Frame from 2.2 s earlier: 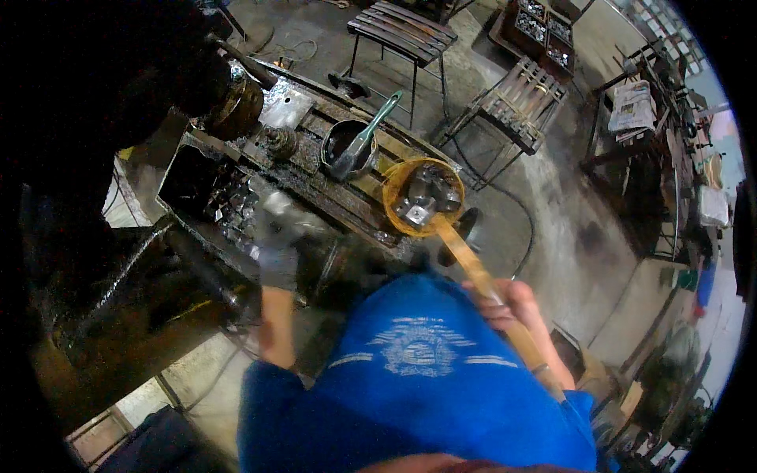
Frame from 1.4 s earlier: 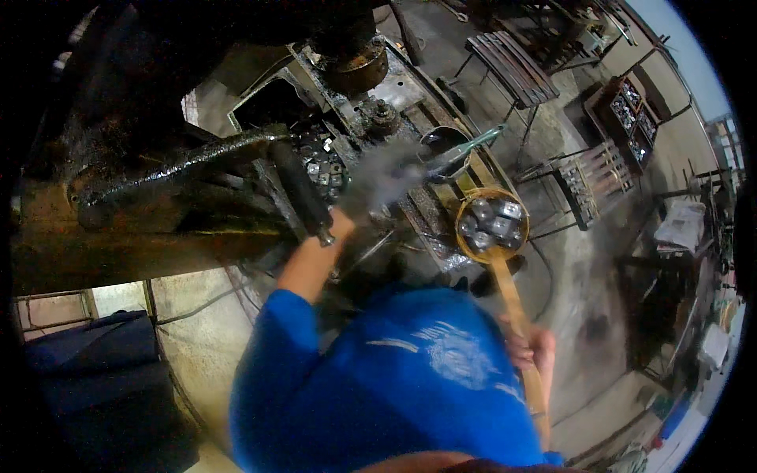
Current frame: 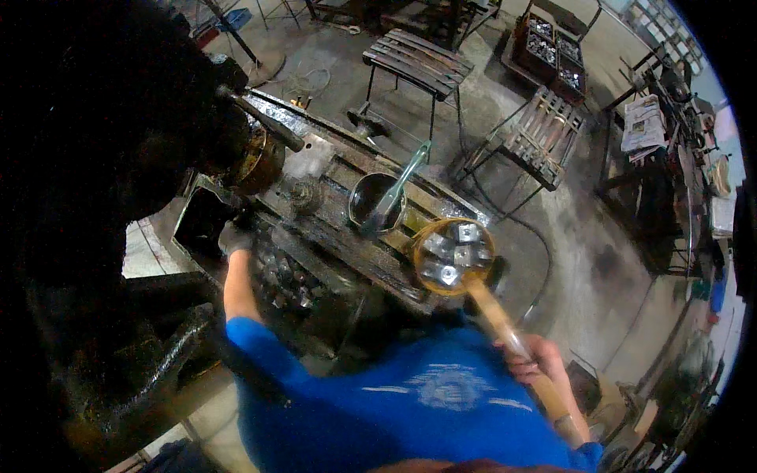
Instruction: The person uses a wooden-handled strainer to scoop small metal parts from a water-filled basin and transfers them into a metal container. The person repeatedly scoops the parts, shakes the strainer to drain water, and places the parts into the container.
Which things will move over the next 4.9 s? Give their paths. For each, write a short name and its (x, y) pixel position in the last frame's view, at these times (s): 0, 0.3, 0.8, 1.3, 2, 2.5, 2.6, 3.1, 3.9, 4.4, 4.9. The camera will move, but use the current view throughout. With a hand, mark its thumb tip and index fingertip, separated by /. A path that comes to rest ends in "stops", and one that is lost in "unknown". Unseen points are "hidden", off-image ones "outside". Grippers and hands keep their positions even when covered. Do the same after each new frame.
left hand: (251, 223)/(240, 217) (238, 228)/(226, 229) (253, 252)/(247, 239) (474, 287)/(478, 276) (255, 231)/(235, 218) (268, 222)/(253, 216) (265, 220)/(251, 213) (253, 205)/(242, 204) (244, 214)/(238, 210) (261, 211)/(251, 204) (323, 262)/(306, 246)
right hand: (532, 342)/(500, 342) (526, 344)/(500, 341) (535, 336)/(501, 339) (531, 333)/(500, 335) (553, 323)/(504, 328) (552, 334)/(505, 338) (551, 334)/(504, 338) (544, 336)/(503, 342) (533, 343)/(497, 345) (533, 342)/(494, 344) (519, 337)/(496, 337)

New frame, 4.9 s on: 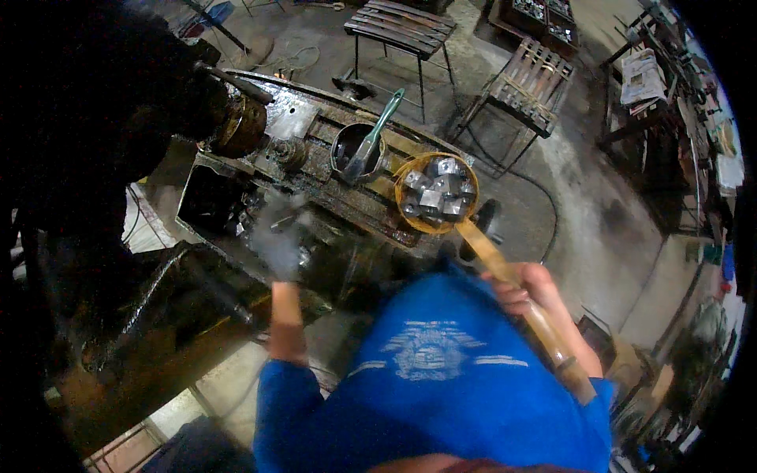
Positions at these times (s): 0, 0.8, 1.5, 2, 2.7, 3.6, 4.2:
wooden-handled wire strainer: (458, 220) (463, 220) (463, 221) (468, 224) (465, 222) (462, 237) (560, 276)
bunch of small square metal parts: (436, 192) (441, 192) (442, 194) (445, 177) (441, 179) (447, 201) (576, 246)
left hand: (308, 214)/(291, 202) (413, 177)/(417, 152) (436, 170)/(441, 151) (454, 236)/(469, 210) (460, 233)/(466, 209) (493, 252)/(508, 236) (550, 302)/(558, 300)
right hand: (513, 273)/(489, 275) (514, 268)/(487, 272) (517, 265)/(487, 272) (522, 261)/(489, 268) (522, 267)/(496, 268) (519, 340)/(498, 321) (525, 377)/(521, 360)

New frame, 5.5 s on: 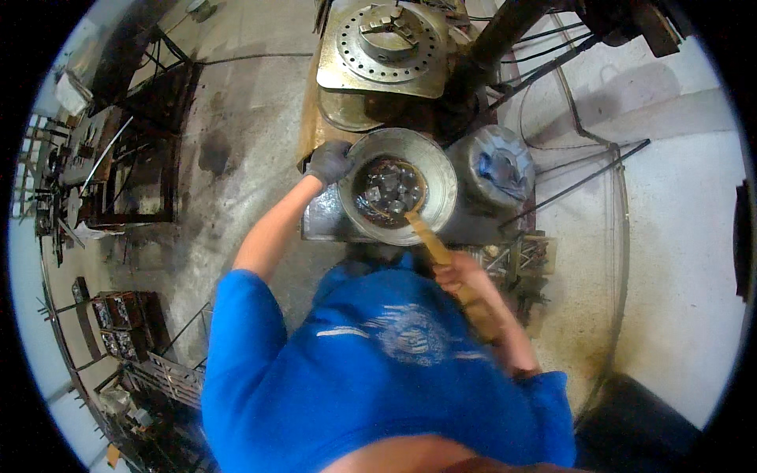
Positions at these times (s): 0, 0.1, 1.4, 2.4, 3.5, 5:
wooden-handled wire strainer: (409, 214) (418, 210) (415, 222) (429, 230) (417, 227) (432, 216)
bunch of small square metal parts: (389, 192) (396, 186) (414, 190) (415, 197) (408, 195) (406, 196)
round metal bucket: (397, 187) (404, 185) (423, 188) (423, 190) (419, 190) (415, 193)
left hand: (358, 156)/(351, 150) (365, 148)/(359, 143) (391, 146)/(393, 132) (393, 151)/(398, 133) (379, 152)/(387, 136) (383, 154)/(387, 138)
right hand: (443, 259)/(434, 261) (450, 256)/(441, 257) (458, 260)/(442, 263) (449, 256)/(450, 260) (446, 254)/(445, 258) (460, 256)/(459, 256)

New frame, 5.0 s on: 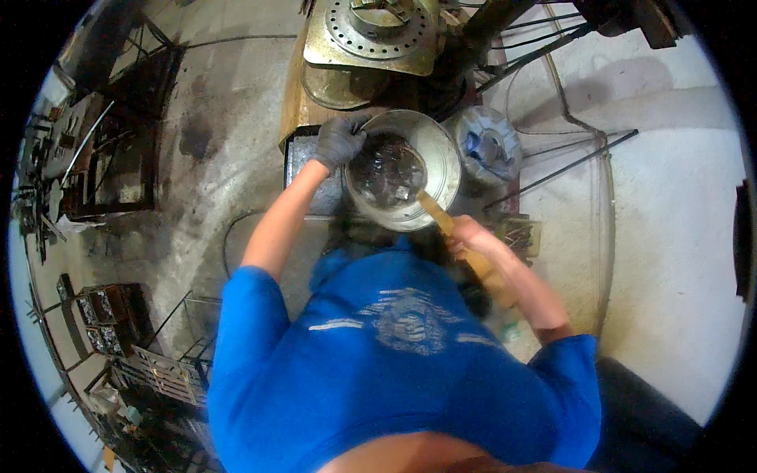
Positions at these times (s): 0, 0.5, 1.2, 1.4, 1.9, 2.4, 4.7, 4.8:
wooden-handled wire strainer: (419, 194) (390, 194) (402, 203) (418, 195) (377, 190) (401, 197) (412, 217) (410, 216)
bunch of small square metal parts: (392, 173) (380, 165) (384, 172) (390, 170) (365, 164) (388, 166) (398, 182) (395, 182)
round metal bucket: (401, 169) (392, 163) (396, 166) (397, 165) (387, 157) (376, 149) stops
left hand: (369, 130)/(373, 114) (353, 127)/(354, 115) (363, 127)/(368, 114) (362, 127)/(363, 115) (346, 124)/(346, 111) (338, 112)/(337, 106) (338, 110)/(335, 99) (336, 110)/(333, 101)
right hand: (446, 234)/(446, 234) (428, 224)/(421, 231) (453, 221)/(442, 225) (454, 222)/(447, 224) (426, 213)/(413, 218) (468, 293)/(444, 268) (480, 289)/(457, 281) (477, 287)/(454, 278)

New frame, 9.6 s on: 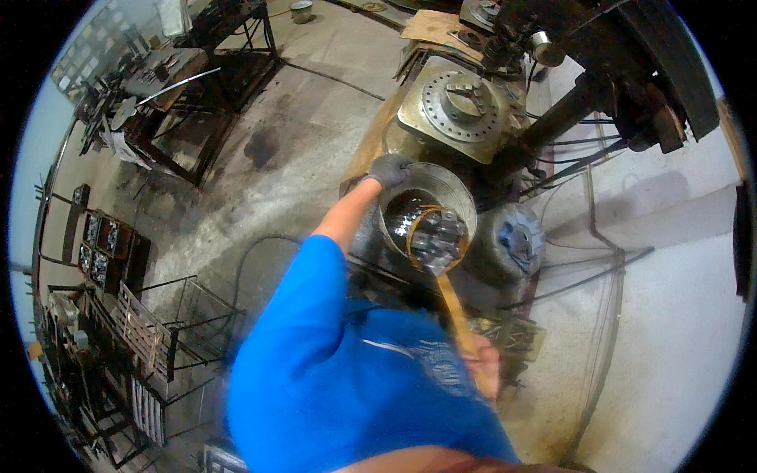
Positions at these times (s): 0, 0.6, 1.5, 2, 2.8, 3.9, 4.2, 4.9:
wooden-handled wire strainer: (440, 270) (442, 271) (441, 272) (439, 264) (456, 243) (473, 233) (473, 237) (479, 250)
bunch of small square metal parts: (438, 239) (439, 240) (439, 240) (433, 233) (446, 208) (457, 190) (459, 194) (459, 213)
left hand: (409, 172)/(411, 164) (411, 171)/(410, 165) (413, 171)/(412, 164) (413, 171)/(411, 162) (479, 248)/(498, 260) (513, 244)/(525, 255) (513, 250)/(530, 256) (518, 251)/(529, 253)
right hand: (484, 354)/(460, 340) (486, 351)/(458, 339) (485, 351)/(460, 340) (485, 328)/(465, 324) (518, 324)/(480, 306) (543, 320)/(502, 306) (536, 330)/(496, 305) (539, 327)/(503, 315)

